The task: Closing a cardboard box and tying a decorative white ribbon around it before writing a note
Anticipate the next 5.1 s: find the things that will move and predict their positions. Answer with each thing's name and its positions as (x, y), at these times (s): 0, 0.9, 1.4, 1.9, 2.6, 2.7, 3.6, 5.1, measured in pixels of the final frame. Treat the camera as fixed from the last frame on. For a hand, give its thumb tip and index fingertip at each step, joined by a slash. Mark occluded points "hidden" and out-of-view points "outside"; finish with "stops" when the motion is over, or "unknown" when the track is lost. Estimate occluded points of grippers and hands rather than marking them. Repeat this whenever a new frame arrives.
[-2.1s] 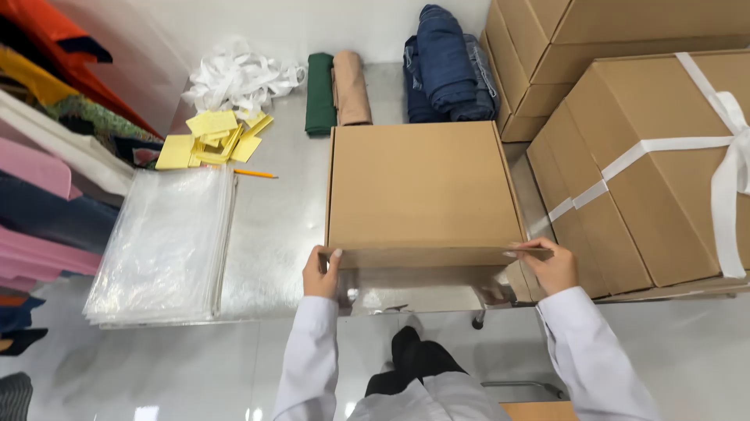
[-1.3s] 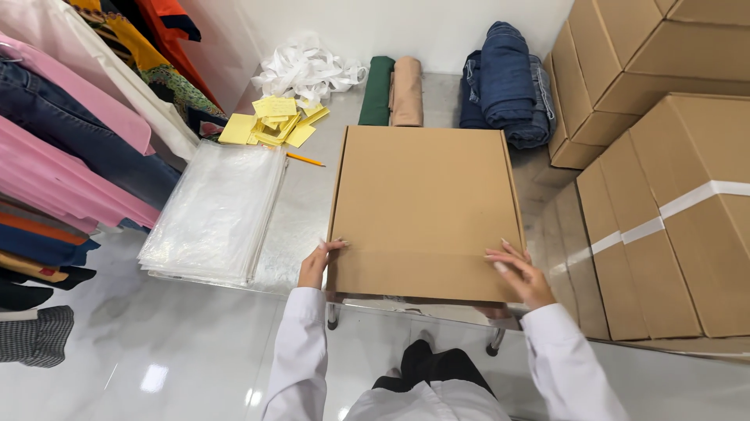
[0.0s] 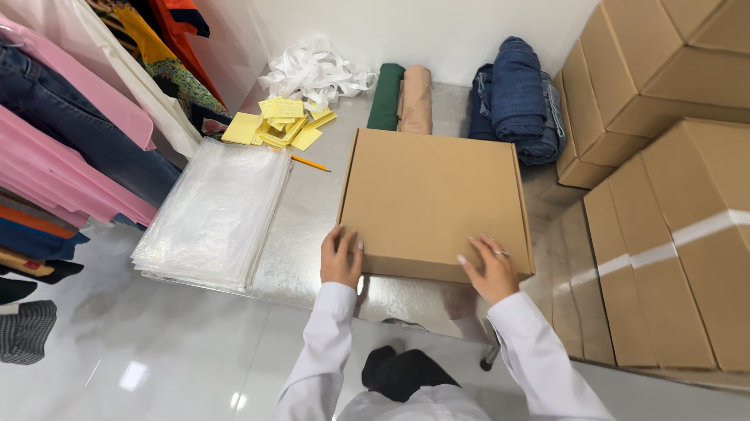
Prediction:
long white ribbon: hidden hidden hidden (360, 71) (357, 104) (361, 96) (427, 107) (454, 402)
left hand: (360, 245)/(354, 233) (345, 168)/(344, 169) (357, 100)/(350, 91) (363, 81)/(358, 71) (337, 102)/(337, 106) (336, 94)/(338, 107) (423, 104)/(423, 106) (375, 340)/(376, 354)
right hand: (462, 261)/(471, 240) (386, 128)/(392, 135) (399, 127)/(403, 136) (396, 129)/(401, 139) (360, 87)/(351, 91) (357, 72)/(346, 84) (435, 126)/(417, 128) outside

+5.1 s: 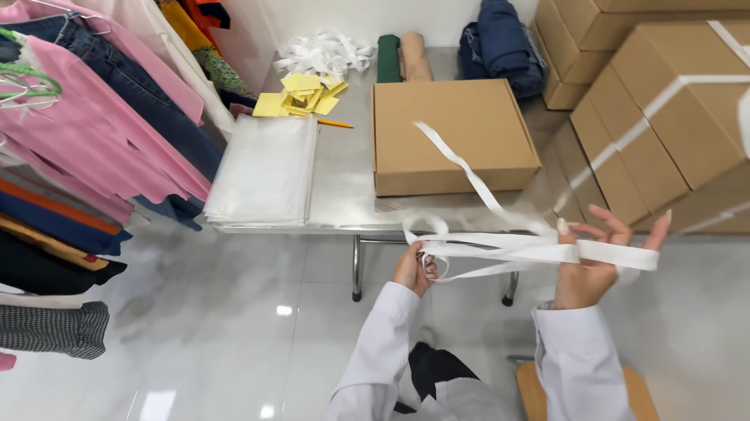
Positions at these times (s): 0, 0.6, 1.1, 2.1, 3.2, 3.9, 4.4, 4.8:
long white ribbon: (504, 247) (466, 277) (478, 236) (515, 241) (503, 228) (495, 217) (515, 222) (500, 214)
left hand: (422, 242)/(426, 252) (432, 243)/(442, 250) (474, 236)/(475, 227) (519, 241)/(513, 215) (512, 229)/(509, 226) (461, 211)/(456, 205) (496, 222)/(491, 229) (436, 202)/(429, 215)
right hand: (565, 222)/(667, 221) (502, 274)/(502, 265) (492, 238)/(492, 231) (523, 234)/(516, 225) (509, 223)/(507, 231) (536, 214)/(528, 217) (542, 215)/(537, 216) (564, 214)/(565, 215)

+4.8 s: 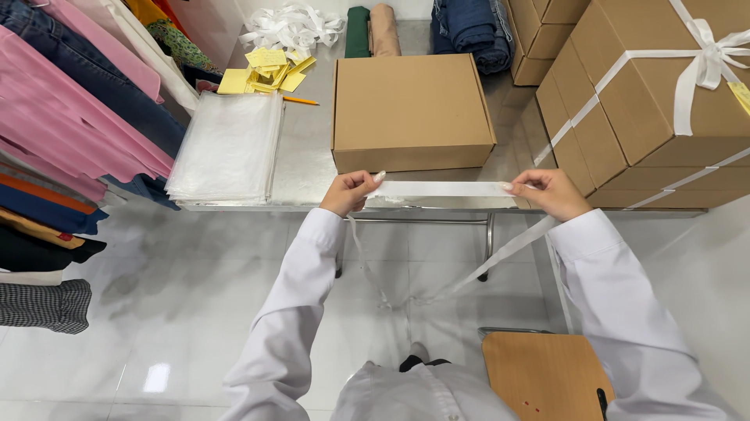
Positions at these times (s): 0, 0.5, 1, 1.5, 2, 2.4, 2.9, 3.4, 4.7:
flat brown cardboard box: (411, 110) (411, 110) (411, 110) (411, 110) (411, 110) (411, 110) (411, 110) (412, 122) (414, 24)
long white ribbon: (443, 188) (425, 186) (416, 175) (419, 116) (416, 99) (413, 104) (408, 121) (411, 122) (370, 79)
left hand: (380, 177)/(374, 190) (338, 169)/(319, 191) (332, 176)/(327, 180) (343, 118)/(328, 127) (351, 97)/(343, 107) (345, 94)/(332, 108) (328, 115)/(328, 123) (330, 125)/(328, 129) (363, 60)/(363, 59)
right hand: (506, 188)/(507, 189) (515, 181)/(521, 185) (503, 165)/(509, 173) (497, 109)/(505, 114) (481, 92)/(488, 95) (486, 103)/(488, 103) (482, 129)/(481, 128) (490, 139)/(488, 137) (467, 62)/(467, 61)

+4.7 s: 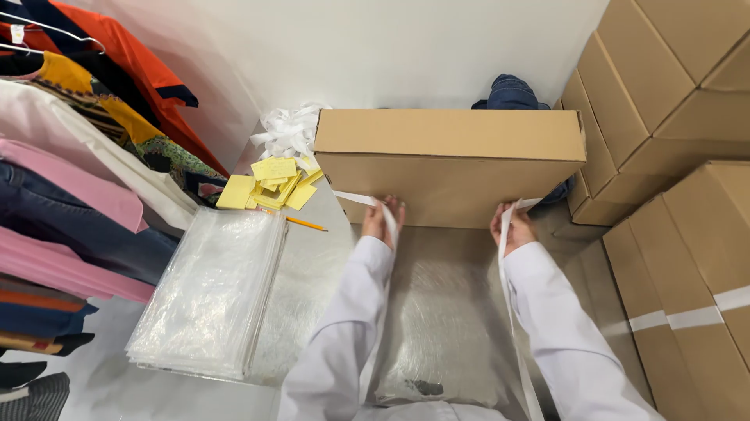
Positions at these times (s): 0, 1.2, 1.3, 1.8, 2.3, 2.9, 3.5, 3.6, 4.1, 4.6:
long white ribbon: (387, 216) (434, 212) (437, 212) (434, 216) (440, 214) (441, 218) (441, 211) (441, 209) (441, 207) (444, 203)
left hand: (379, 199)/(379, 196) (437, 207)/(441, 213) (438, 207)/(442, 214) (439, 211)/(437, 219) (442, 211)/(446, 218) (446, 212)/(450, 222) (444, 207)/(450, 215) (444, 204)/(449, 212) (442, 203)/(448, 210) (444, 198)/(452, 206)
right hand: (511, 203)/(511, 201) (443, 208)/(444, 206) (445, 210)/(446, 207) (446, 215)/(447, 213) (447, 209)/(449, 207) (449, 210)/(451, 207) (451, 207)/(452, 205) (449, 205)/(450, 204) (450, 204)/(449, 205) (460, 197)/(459, 200)

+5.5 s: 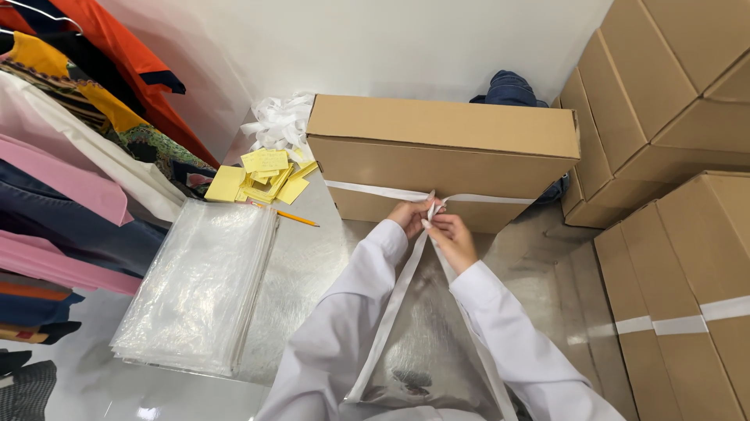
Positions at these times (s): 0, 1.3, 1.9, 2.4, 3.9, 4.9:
flat brown cardboard box: (438, 161) (416, 158) (408, 158) (423, 164) (426, 158) (436, 161)
long white ribbon: (434, 207) (426, 212) (417, 207) (425, 208) (428, 205) (436, 204)
left hand: (435, 198)/(441, 202) (431, 200)/(420, 206) (422, 202)/(413, 205) (428, 202)/(418, 208) (429, 198)/(419, 208) (428, 215)/(421, 214)
right hand: (424, 223)/(435, 215) (541, 347)/(540, 361) (483, 310)/(494, 289) (428, 206)/(432, 211) (430, 209)/(439, 195) (443, 202)/(447, 200)

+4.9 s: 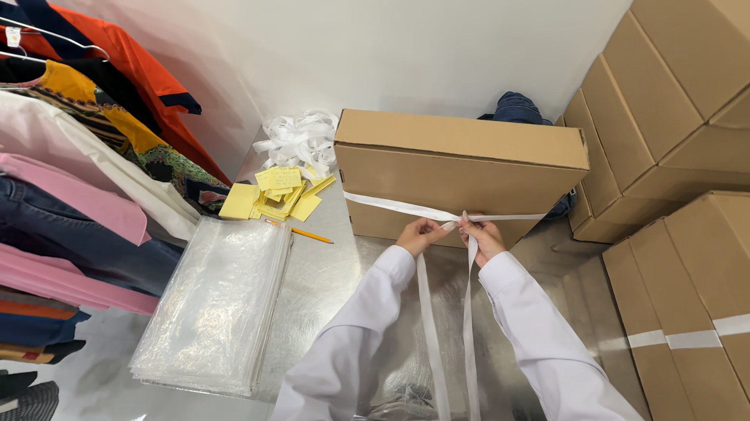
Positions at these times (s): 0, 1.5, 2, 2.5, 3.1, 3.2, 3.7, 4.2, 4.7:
long white ribbon: (455, 220) (452, 216) (453, 215) (447, 210) (445, 206) (446, 206) (450, 206) (444, 205) (443, 208)
left hand: (448, 231)/(440, 230) (437, 213)/(451, 224) (443, 224)/(445, 218) (436, 207)/(441, 204) (445, 198)/(452, 192) (447, 197)/(454, 191) (451, 188)/(460, 186) (452, 205)/(453, 183) (455, 209)/(449, 190)
right hand: (461, 217)/(465, 216) (463, 214)/(466, 213) (465, 214)/(468, 213) (463, 214)/(467, 212) (435, 220)/(436, 214) stops

